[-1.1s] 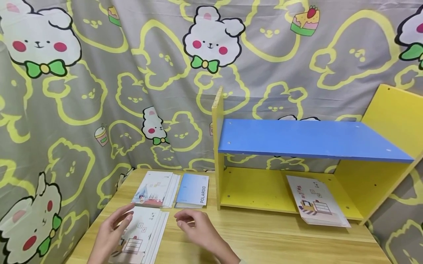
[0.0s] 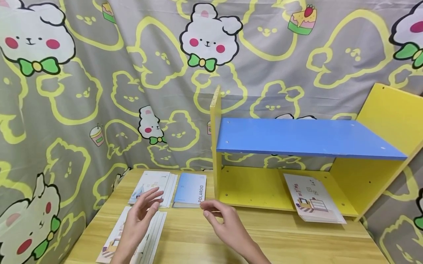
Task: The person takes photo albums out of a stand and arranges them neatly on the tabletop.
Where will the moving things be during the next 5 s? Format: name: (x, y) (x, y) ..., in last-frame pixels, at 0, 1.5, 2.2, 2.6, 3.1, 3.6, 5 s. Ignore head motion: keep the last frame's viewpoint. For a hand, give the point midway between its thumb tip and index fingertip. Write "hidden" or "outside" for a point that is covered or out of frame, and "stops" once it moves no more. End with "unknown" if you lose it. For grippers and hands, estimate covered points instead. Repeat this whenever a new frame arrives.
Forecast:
left hand: (157, 196) (209, 195) (232, 193) (242, 195) (252, 196) (266, 200) (291, 205)
right hand: (201, 210) (245, 204) (268, 202) (278, 202) (294, 205) (306, 208) (334, 213)

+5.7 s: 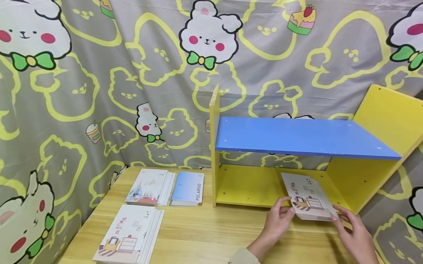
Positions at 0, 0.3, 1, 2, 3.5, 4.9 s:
white photo album with room illustration: (309, 196) (308, 196) (307, 196) (306, 197) (313, 202) (318, 202)

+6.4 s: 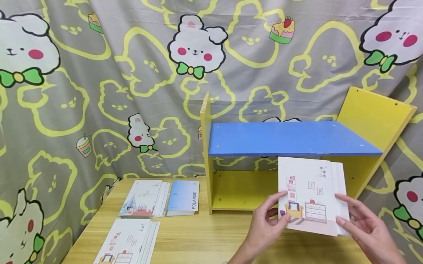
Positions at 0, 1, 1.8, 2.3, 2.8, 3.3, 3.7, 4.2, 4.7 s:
white photo album with room illustration: (312, 196) (300, 185) (285, 180) (277, 180) (267, 180) (257, 181) (250, 182) (241, 184) (229, 181)
left hand: (291, 206) (278, 197) (261, 193) (253, 192) (242, 191) (232, 191) (225, 191) (216, 193) (204, 191)
right hand: (340, 207) (330, 196) (313, 190) (304, 190) (293, 190) (283, 191) (275, 192) (266, 194) (253, 191)

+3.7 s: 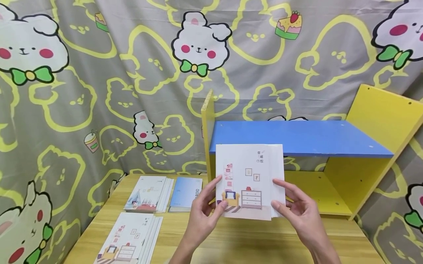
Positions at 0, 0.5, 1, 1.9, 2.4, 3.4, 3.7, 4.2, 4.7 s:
white photo album with room illustration: (250, 181) (240, 183) (228, 179) (210, 176) (206, 180) (195, 184) (196, 187) (190, 192) (185, 196)
left hand: (224, 190) (215, 192) (203, 189) (184, 187) (180, 190) (170, 194) (169, 196) (166, 199) (161, 203)
right hand: (276, 193) (266, 194) (253, 191) (235, 186) (232, 187) (222, 190) (222, 192) (216, 195) (211, 199)

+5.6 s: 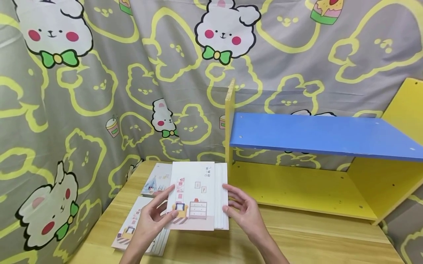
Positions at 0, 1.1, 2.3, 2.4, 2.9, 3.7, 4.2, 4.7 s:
white photo album with room illustration: (198, 196) (193, 202) (190, 211) (191, 212) (191, 216) (192, 221) (191, 225) (190, 227)
left hand: (175, 200) (172, 204) (172, 213) (172, 213) (172, 215) (174, 221) (174, 224) (174, 227)
right hand: (224, 198) (218, 206) (215, 214) (215, 215) (214, 219) (215, 226) (213, 229) (212, 231)

